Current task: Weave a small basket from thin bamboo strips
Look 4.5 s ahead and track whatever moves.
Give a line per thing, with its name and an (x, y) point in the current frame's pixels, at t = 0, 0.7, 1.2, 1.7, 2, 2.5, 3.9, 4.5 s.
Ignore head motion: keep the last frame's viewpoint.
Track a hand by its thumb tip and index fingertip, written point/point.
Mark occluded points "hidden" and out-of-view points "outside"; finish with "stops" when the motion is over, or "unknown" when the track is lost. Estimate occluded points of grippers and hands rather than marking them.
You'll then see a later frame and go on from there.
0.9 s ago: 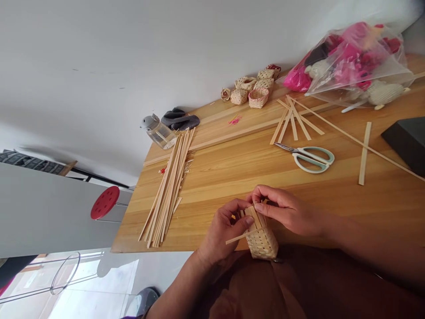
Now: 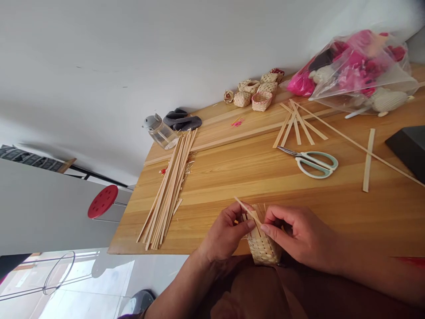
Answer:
thin bamboo weaving strip: (246, 209) (245, 199) (240, 203) (236, 213) (235, 226) (242, 249) (246, 233) (252, 256)
left hand: (263, 221)/(254, 219) (263, 225)/(251, 217) (260, 221)/(250, 212) (256, 222)/(250, 222) (259, 231)/(253, 228) (260, 238)/(260, 239) (251, 221)/(248, 217) (252, 223)/(250, 220)
right hand: (263, 225)/(272, 234) (259, 217)/(260, 224) (260, 222)/(257, 223) (267, 231)/(266, 231) (268, 250)/(265, 231) (271, 253)/(272, 239) (264, 227)/(269, 233) (264, 238)/(268, 242)

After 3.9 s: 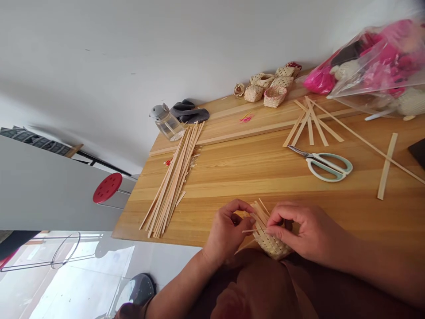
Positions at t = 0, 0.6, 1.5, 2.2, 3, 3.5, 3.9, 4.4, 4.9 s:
partly woven bamboo basket: (270, 238) (272, 240) (272, 237) (268, 236) (268, 236) (266, 235) (274, 233) (272, 221) (267, 234)
thin bamboo weaving strip: (250, 231) (255, 254) (244, 208) (235, 227) (239, 233) (240, 233) (155, 289) (286, 179) (298, 189)
left hand: (256, 219)/(253, 215) (257, 221)/(255, 218) (253, 207)/(252, 203) (254, 225)/(250, 225) (260, 237)/(258, 236) (262, 245)/(260, 237) (246, 239)/(258, 232) (260, 244)/(279, 239) (254, 215)/(258, 201)
right hand: (269, 226)/(273, 233) (269, 237)/(272, 242) (260, 223)/(274, 231) (267, 230)/(272, 228) (273, 249)/(263, 228) (274, 249)/(268, 239) (275, 242)/(262, 219) (278, 209)/(281, 216) (277, 220)/(274, 224)

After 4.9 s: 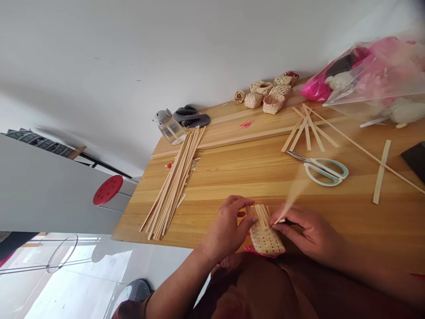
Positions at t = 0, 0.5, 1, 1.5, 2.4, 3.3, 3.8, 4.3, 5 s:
thin bamboo weaving strip: (295, 192) (284, 275) (203, 273) (211, 278) (187, 266) (227, 182) (207, 196) (201, 199) (191, 217)
left hand: (253, 217)/(257, 204) (255, 215)/(259, 210) (259, 221)/(254, 219) (255, 225)/(262, 214) (266, 221)/(259, 223) (261, 221)/(262, 214) (253, 211)/(246, 215) (247, 214)/(242, 217) (245, 215)/(246, 219)
right hand: (275, 223)/(272, 226) (277, 230)/(270, 224) (274, 234)/(260, 210) (273, 235)/(260, 212) (277, 238)/(275, 238) (268, 224)/(273, 230) (270, 233)/(271, 233) (266, 235)/(265, 228) (264, 226)/(266, 228)

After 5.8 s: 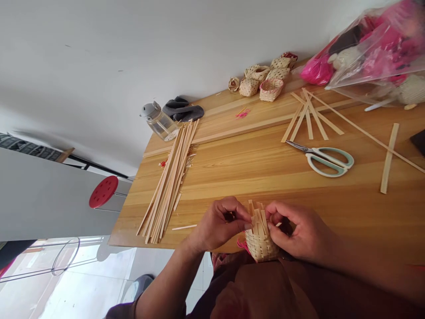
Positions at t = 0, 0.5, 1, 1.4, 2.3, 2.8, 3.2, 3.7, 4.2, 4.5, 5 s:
partly woven bamboo basket: (260, 238) (258, 241) (262, 237) (263, 239) (264, 238) (265, 237) (265, 237) (266, 240) (269, 241) stops
thin bamboo weaving strip: (186, 228) (183, 227) (186, 237) (187, 238) (190, 243) (190, 243) (192, 244) (185, 259) (285, 225) (291, 230) (286, 233)
left hand: (254, 225)/(250, 225) (245, 229)/(242, 231) (251, 231)/(243, 230) (251, 229)/(245, 228) (277, 263)/(259, 232) (277, 263)/(259, 232) (279, 264)/(261, 232) (251, 215)/(256, 209) (252, 218)/(255, 218) (256, 221)/(257, 218) (256, 224)/(258, 216)
right hand: (270, 225)/(265, 224) (268, 233)/(266, 235) (268, 221)/(269, 228) (275, 235)/(270, 229) (274, 260)/(269, 232) (277, 258)/(270, 232) (278, 255)/(273, 234) (278, 269)/(271, 239) (271, 225)/(250, 212) (265, 224)/(252, 214) (268, 233)/(267, 223)

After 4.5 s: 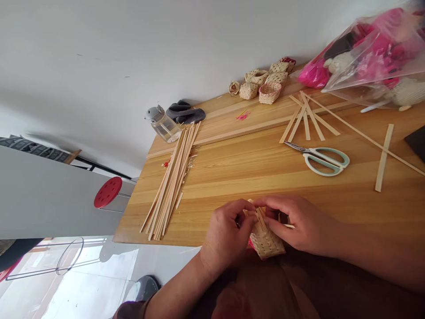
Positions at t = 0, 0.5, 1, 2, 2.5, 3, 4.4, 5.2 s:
thin bamboo weaving strip: (287, 226) (282, 228) (286, 231) (288, 226) (291, 231) (200, 244) (238, 227) (203, 244)
left hand: (254, 217)/(255, 215) (254, 220)/(256, 213) (253, 223)/(252, 217) (254, 225)/(253, 216) (252, 227)/(254, 214) (260, 222)/(256, 215) (262, 229)/(257, 219) (264, 233)/(258, 225)
right hand: (263, 220)/(250, 211) (265, 229)/(264, 219) (264, 227)/(267, 225) (262, 233)/(269, 232) (262, 236)/(278, 234) (264, 232)/(278, 234) (270, 228)/(265, 231) (260, 220)/(269, 226)

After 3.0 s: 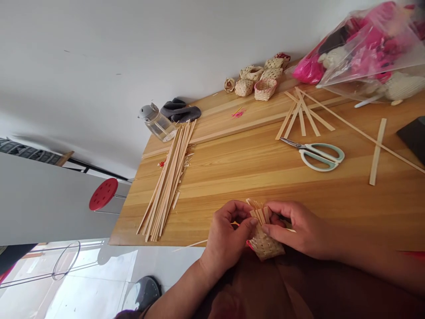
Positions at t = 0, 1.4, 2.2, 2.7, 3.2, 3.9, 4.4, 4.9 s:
partly woven bamboo basket: (265, 239) (262, 238) (263, 239) (263, 239) (262, 238) (263, 238) (260, 233) (261, 232)
thin bamboo weaving strip: (197, 244) (235, 225) (200, 244) (199, 244) (199, 243) (244, 231) (206, 279) (207, 279)
left hand: (257, 220)/(253, 212) (259, 226)/(254, 216) (261, 230)/(255, 222) (262, 231)/(255, 222) (264, 229)/(255, 221) (253, 204)/(248, 215) (246, 213)/(241, 220) (246, 219)/(243, 225)
right hand: (261, 229)/(275, 230) (267, 225)/(262, 228) (257, 217)/(266, 223) (257, 217)/(264, 218) (262, 218)/(259, 217) (259, 225)/(263, 217) (263, 225)/(256, 213) (268, 224)/(265, 222)

